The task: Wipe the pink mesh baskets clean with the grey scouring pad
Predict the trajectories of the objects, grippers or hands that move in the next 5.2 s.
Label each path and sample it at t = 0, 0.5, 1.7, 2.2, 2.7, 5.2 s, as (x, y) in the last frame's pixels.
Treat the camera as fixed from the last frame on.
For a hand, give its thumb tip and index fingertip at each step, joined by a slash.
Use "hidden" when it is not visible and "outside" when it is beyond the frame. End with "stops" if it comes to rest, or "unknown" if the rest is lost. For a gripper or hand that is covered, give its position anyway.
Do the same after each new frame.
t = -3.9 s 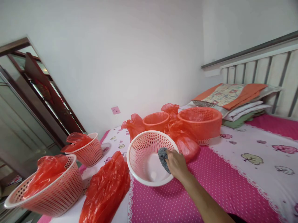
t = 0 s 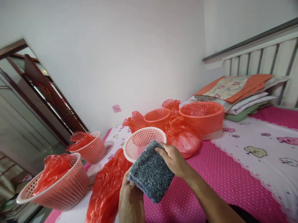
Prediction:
grey scouring pad: (151, 172) (155, 174) (190, 132) (200, 130) hidden (156, 170)
left hand: (136, 175)/(137, 167) (135, 178)/(134, 163) (127, 189)/(131, 167) unknown
right hand: (154, 147)/(151, 148) (156, 146)/(154, 152) (197, 124)/(193, 123) (209, 129)/(205, 124) unknown

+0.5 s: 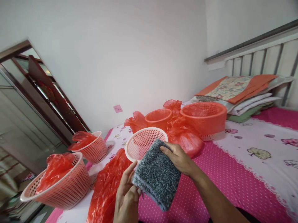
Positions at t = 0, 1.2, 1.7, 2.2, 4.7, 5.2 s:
light pink mesh basket: (147, 148) (147, 148) (147, 148) (147, 148) hidden (182, 176)
grey scouring pad: (157, 174) (192, 132) (202, 130) hidden (158, 170) (157, 164)
left hand: (137, 178)/(136, 163) (130, 188)/(133, 167) unknown
right hand: (158, 146)/(156, 153) (200, 124)/(195, 124) (211, 129)/(207, 124) unknown

